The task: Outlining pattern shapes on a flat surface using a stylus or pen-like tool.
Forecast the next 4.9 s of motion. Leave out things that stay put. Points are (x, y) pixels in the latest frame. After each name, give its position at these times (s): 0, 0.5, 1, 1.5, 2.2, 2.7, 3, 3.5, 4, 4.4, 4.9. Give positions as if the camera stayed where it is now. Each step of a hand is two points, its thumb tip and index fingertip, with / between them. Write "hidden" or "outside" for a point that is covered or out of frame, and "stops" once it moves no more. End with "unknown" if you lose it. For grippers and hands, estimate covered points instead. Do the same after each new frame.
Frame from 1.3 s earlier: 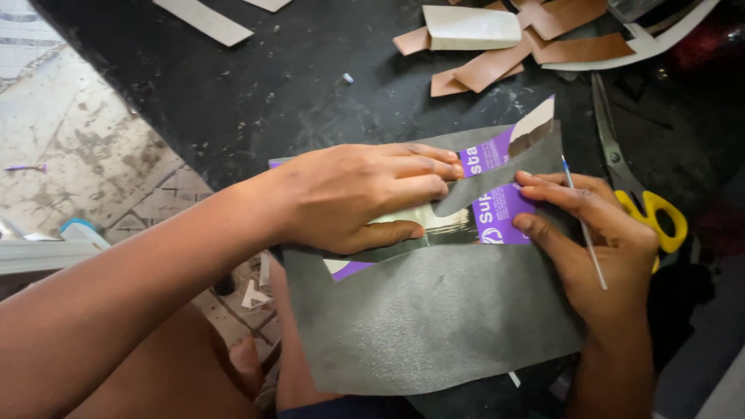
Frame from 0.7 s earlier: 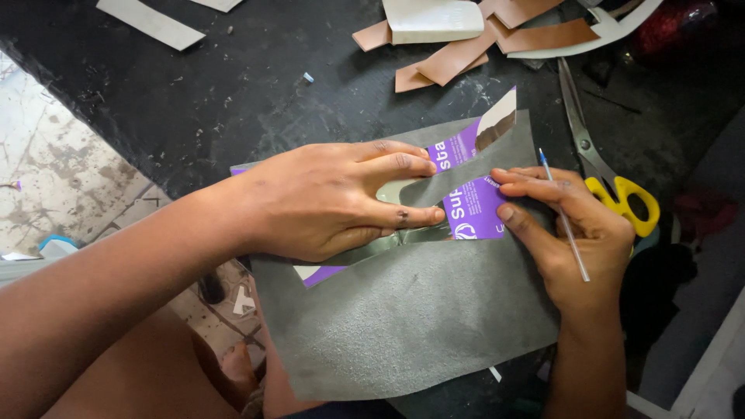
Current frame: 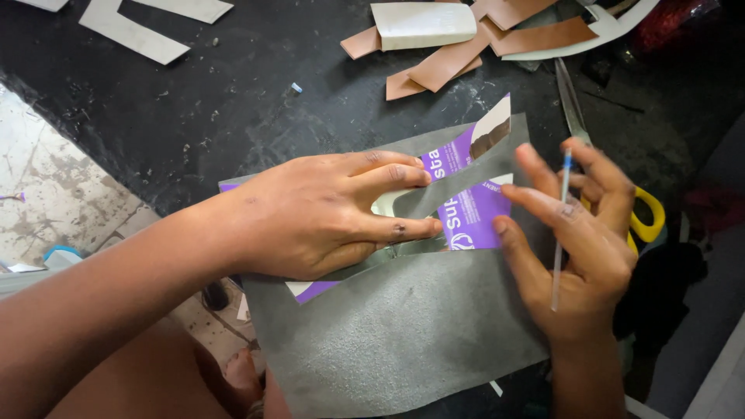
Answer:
thin clear pen refill with blue tip: (561, 229) (548, 222) (508, 205) (523, 211) (524, 216) (526, 220) (516, 217) stops
left hand: (386, 247)/(440, 231) (384, 249)/(441, 232) (384, 246)/(435, 231) (386, 249)/(425, 215) (391, 247)/(418, 190) (392, 250)/(423, 192) (392, 250)/(422, 189) (388, 241)/(364, 219) (389, 243)/(399, 198) (392, 237)/(428, 177) (377, 254)/(389, 242)
right hand: (489, 219)/(503, 185) (495, 215)/(499, 203) (494, 217)/(474, 149) (506, 216)/(498, 153) (507, 218)/(501, 160) (507, 217)/(503, 162) (505, 219)/(494, 156) stops

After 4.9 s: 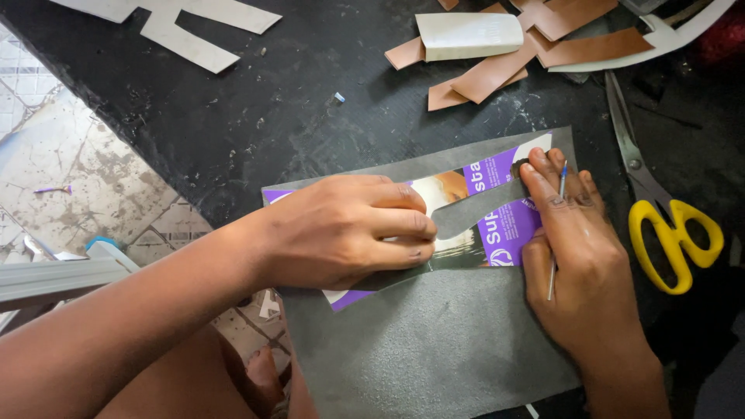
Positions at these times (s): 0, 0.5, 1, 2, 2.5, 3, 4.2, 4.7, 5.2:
thin clear pen refill with blue tip: (558, 232) (562, 233) (630, 308) (557, 201) (520, 208) (515, 213) (515, 226) (529, 212) (537, 200)
left hand: (409, 263)/(421, 251) (407, 275)/(454, 261) (413, 277)/(459, 260) (426, 256)/(441, 208) (425, 252)/(427, 219) (426, 249)/(418, 227) (411, 253)/(429, 237) stops
right hand: (544, 231)/(530, 168) (548, 231)/(532, 172) (576, 221)/(549, 191) (489, 210)/(478, 198) (462, 210)/(457, 201) (456, 218)/(454, 213) (469, 228)/(463, 229) (490, 221)/(479, 224) (500, 211)/(486, 215)

